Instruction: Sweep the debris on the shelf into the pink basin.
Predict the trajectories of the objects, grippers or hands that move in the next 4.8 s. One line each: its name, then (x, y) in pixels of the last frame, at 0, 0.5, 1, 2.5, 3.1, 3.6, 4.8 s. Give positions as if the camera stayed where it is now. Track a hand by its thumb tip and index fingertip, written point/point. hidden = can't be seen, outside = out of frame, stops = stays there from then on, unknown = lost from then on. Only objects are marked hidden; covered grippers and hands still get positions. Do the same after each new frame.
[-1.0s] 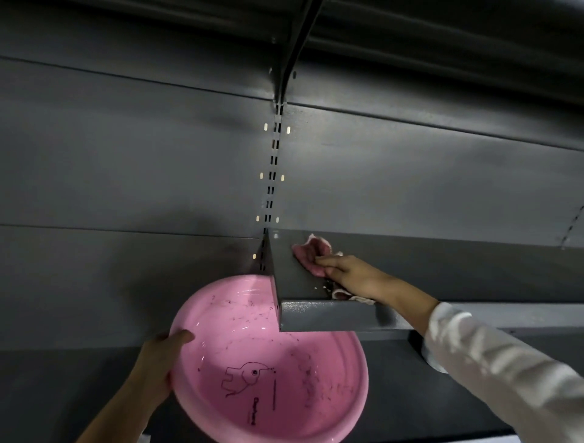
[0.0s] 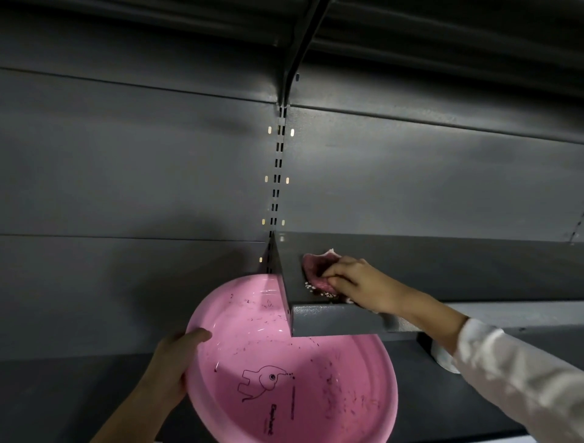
pink plastic basin: (290, 368) (283, 373) (291, 377) (312, 369) (304, 368) (289, 369) (244, 371)
dark pink cleaning cloth: (324, 272) (316, 271) (340, 286) (265, 315) (404, 258) (269, 305) (266, 278)
small debris crumbs: (318, 291) (295, 297) (297, 298) (288, 386) (279, 389) (265, 391) (220, 393)
left hand: (213, 337)/(212, 336) (200, 341)/(198, 335) (207, 345)/(209, 343) (232, 343)/(239, 348) (223, 346)/(228, 344) (207, 348)/(210, 347) (166, 355)/(168, 348)
right hand: (328, 277)/(318, 278) (308, 249)/(301, 254) (331, 265)/(354, 285) (267, 286)/(264, 290) (393, 264)/(384, 255) (267, 284)/(264, 291) (269, 269)/(270, 279)

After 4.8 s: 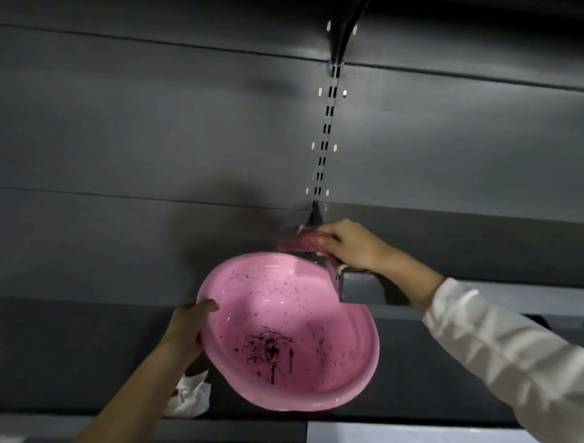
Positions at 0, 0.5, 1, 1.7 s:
pink plastic basin: (287, 331) (255, 337) (256, 348) (259, 351)
dark pink cleaning cloth: (313, 245) (251, 276) (269, 340) (256, 354)
small debris crumbs: (265, 348) (241, 352) (245, 359) (239, 367)
left hand: (218, 308)/(219, 303) (192, 333)/(197, 326) (196, 348)/(201, 341) (193, 348)/(197, 346)
right hand: (317, 236)/(316, 246) (252, 270)/(241, 264) (264, 323)/(259, 322) (260, 363)/(251, 348)

